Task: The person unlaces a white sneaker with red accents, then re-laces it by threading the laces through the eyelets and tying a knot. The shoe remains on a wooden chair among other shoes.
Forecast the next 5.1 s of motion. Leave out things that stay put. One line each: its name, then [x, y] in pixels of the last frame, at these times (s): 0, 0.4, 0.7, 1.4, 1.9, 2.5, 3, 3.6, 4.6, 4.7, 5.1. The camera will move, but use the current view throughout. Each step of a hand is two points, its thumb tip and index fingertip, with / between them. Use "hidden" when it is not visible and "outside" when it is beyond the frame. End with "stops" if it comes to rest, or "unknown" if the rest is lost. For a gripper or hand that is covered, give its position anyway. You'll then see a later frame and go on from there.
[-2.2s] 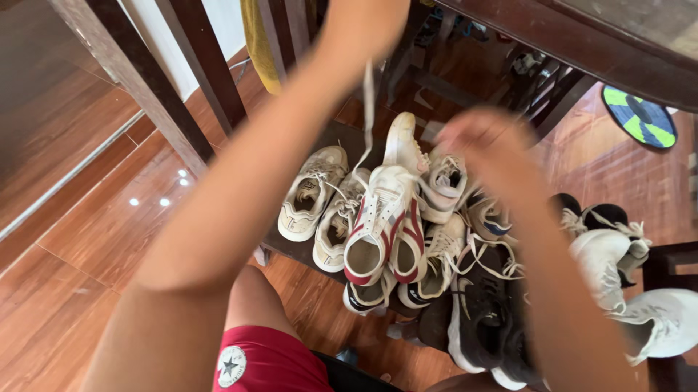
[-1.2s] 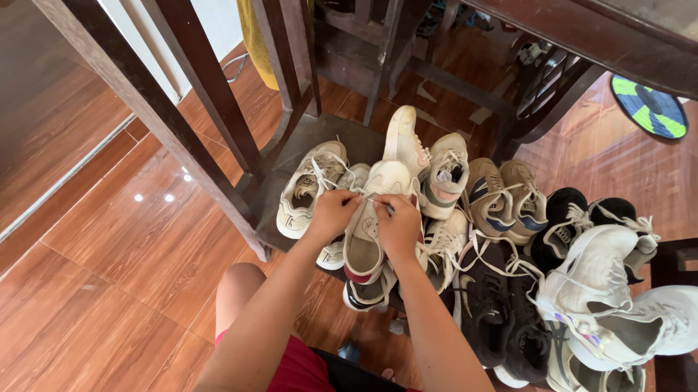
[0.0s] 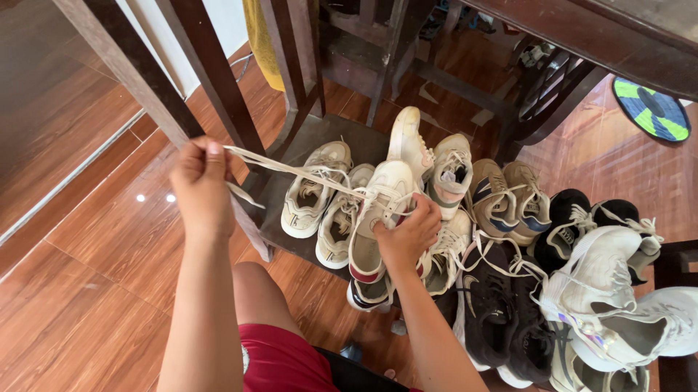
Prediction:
white shoelace: [305, 174] [214, 187] [189, 192] [220, 208] [361, 199] [387, 202] [386, 200] [388, 201] stops
left hand: [217, 143]/[224, 149] [6, 171]/[36, 180] outside [47, 147]/[58, 115] [370, 164]/[369, 147] [372, 206]/[378, 198] [383, 211]/[388, 209] [376, 217]/[384, 205] [383, 208]/[380, 207] stops
right hand: [378, 223]/[416, 196] [379, 223]/[409, 190] [376, 221]/[404, 188] [312, 254]/[314, 249] [370, 228]/[391, 200] [399, 210]/[403, 204] [400, 208]/[399, 205] stops

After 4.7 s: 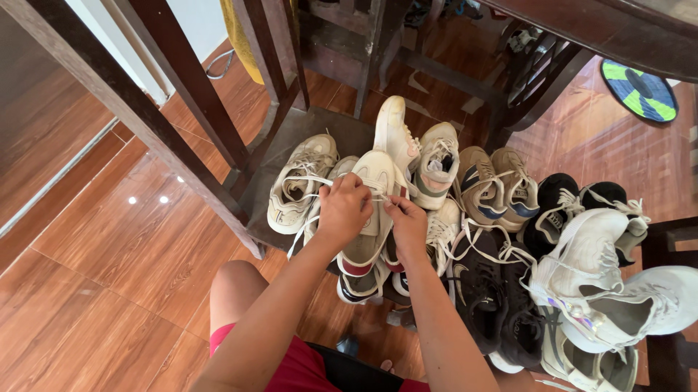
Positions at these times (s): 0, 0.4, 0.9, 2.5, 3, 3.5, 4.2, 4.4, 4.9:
white shoelace: [376, 197] [378, 196] [381, 196] hidden [384, 205] [353, 198] [350, 202] [327, 208] [229, 223]
left hand: [368, 203]/[366, 202] [369, 201]/[367, 199] [376, 198]/[374, 194] [345, 211]/[339, 204] [345, 202]/[342, 199] [339, 202]/[344, 200] [304, 208]/[301, 202] [235, 224]/[232, 224] outside

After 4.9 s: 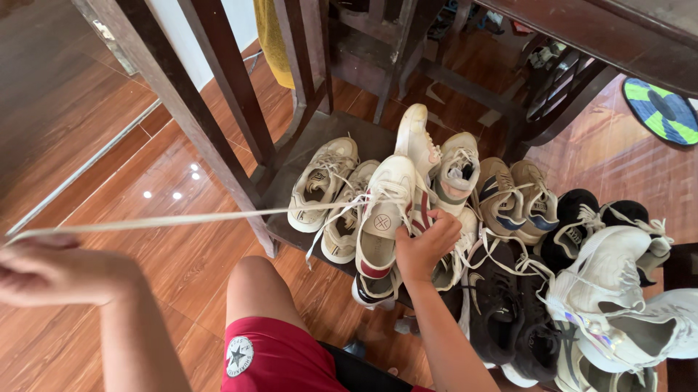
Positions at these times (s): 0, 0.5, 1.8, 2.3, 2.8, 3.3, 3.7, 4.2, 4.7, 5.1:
white shoelace: [256, 213] [343, 210] [306, 173] [396, 200] [400, 205] [402, 202] [403, 205] [439, 221] [445, 229] [373, 201]
left hand: [2, 247]/[34, 238] [220, 217]/[223, 207] [126, 146]/[115, 133] [396, 211]/[386, 213] [384, 220]/[380, 218] [385, 217]/[386, 215] [389, 219]/[388, 198] [360, 221]/[351, 207] [369, 214]/[366, 204] [363, 209]/[362, 204]
right hand: [404, 228]/[432, 213] [403, 227]/[431, 210] [400, 220]/[406, 212] [408, 214]/[408, 210] [407, 214]/[406, 210] [411, 213]/[407, 206] [413, 211]/[410, 207] [577, 265]/[568, 262] [631, 264]/[633, 259] [379, 205]/[379, 201]

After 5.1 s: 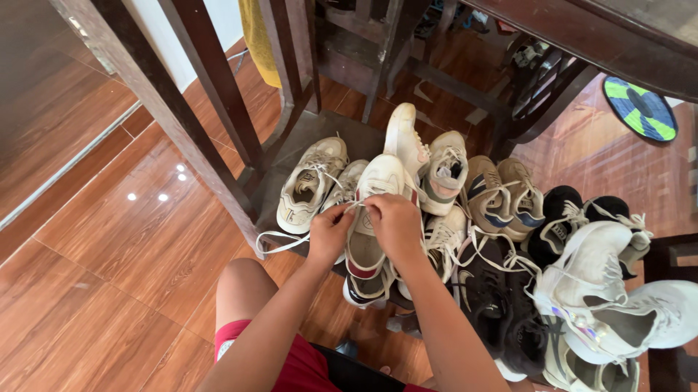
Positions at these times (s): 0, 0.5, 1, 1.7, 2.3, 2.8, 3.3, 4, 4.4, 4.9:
white shoelace: [362, 203] [361, 206] [358, 207] [360, 212] [374, 214] [376, 216] [377, 212] [335, 225] [343, 221] [336, 209]
left hand: [352, 211]/[351, 206] [352, 207]/[355, 208] [323, 211]/[319, 209] [307, 185]/[309, 188] [346, 216]/[344, 209] [349, 217]/[347, 211] [349, 214]/[346, 210] [226, 296]/[224, 298] [287, 242]/[294, 224] [279, 216]/[285, 200]
right hand: [368, 206]/[367, 202] [363, 216]/[366, 204] [381, 230]/[415, 198] [387, 242]/[387, 248] [409, 249]/[413, 249] [390, 278]/[394, 274] [399, 249]/[415, 240] [393, 251]/[398, 247] [388, 242]/[396, 234] [388, 240]/[396, 229]

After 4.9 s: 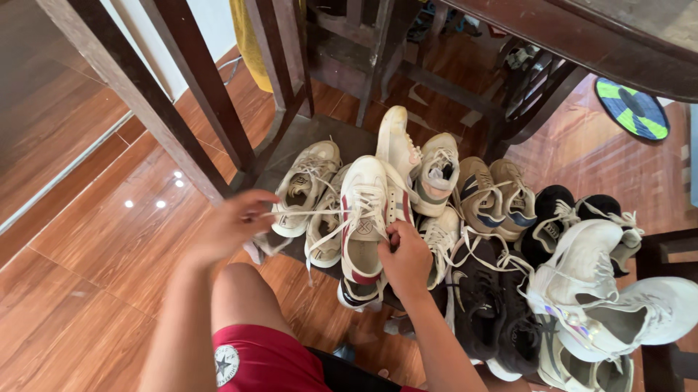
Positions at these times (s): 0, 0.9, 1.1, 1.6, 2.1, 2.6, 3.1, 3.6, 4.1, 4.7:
white shoelace: [329, 212] [353, 211] [366, 209] [373, 214] [374, 218] [380, 224] [462, 249] [400, 232] [360, 216] [359, 214]
left hand: [273, 220]/[278, 205] [349, 228]/[349, 213] [368, 225]/[367, 228] [367, 227]/[373, 219] [377, 224]/[370, 216] [359, 245]/[348, 218] [348, 238]/[344, 230] [352, 229]/[349, 223] [350, 231]/[351, 224] [347, 226]/[349, 219]
right hand: [382, 242]/[390, 231] [363, 236]/[362, 229] [367, 230]/[371, 218] [389, 227]/[388, 222] [389, 227]/[383, 225] [424, 231]/[421, 229] [674, 331]/[660, 322] [522, 220]/[507, 218] [363, 224]/[361, 218] [356, 228]/[356, 224]

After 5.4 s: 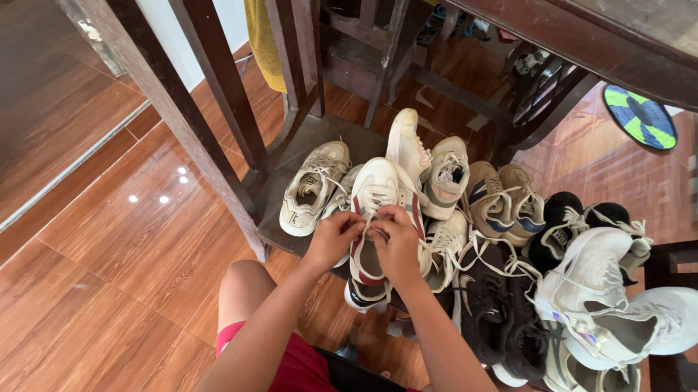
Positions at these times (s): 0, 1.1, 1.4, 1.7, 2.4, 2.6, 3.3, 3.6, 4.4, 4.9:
white shoelace: [370, 215] [306, 224] [344, 234] [362, 218] [300, 212] [361, 218] [378, 210] [377, 209] [383, 215] [380, 215]
left hand: [362, 225]/[360, 225] [111, 224]/[120, 224] [225, 256]/[227, 247] [343, 225]/[348, 214] [160, 192]/[164, 180] [306, 197]/[315, 199] [386, 231]/[389, 229] [388, 228]/[387, 226] [385, 228]/[381, 220] [384, 232]/[381, 231]
right hand: [370, 232]/[373, 225] [389, 257]/[418, 214] [390, 255]/[418, 216] [390, 253]/[415, 216] [387, 236]/[393, 231] [391, 233]/[396, 229] [392, 231]/[394, 226] [393, 237]/[397, 227] [396, 232]/[394, 229] [393, 232]/[391, 225]

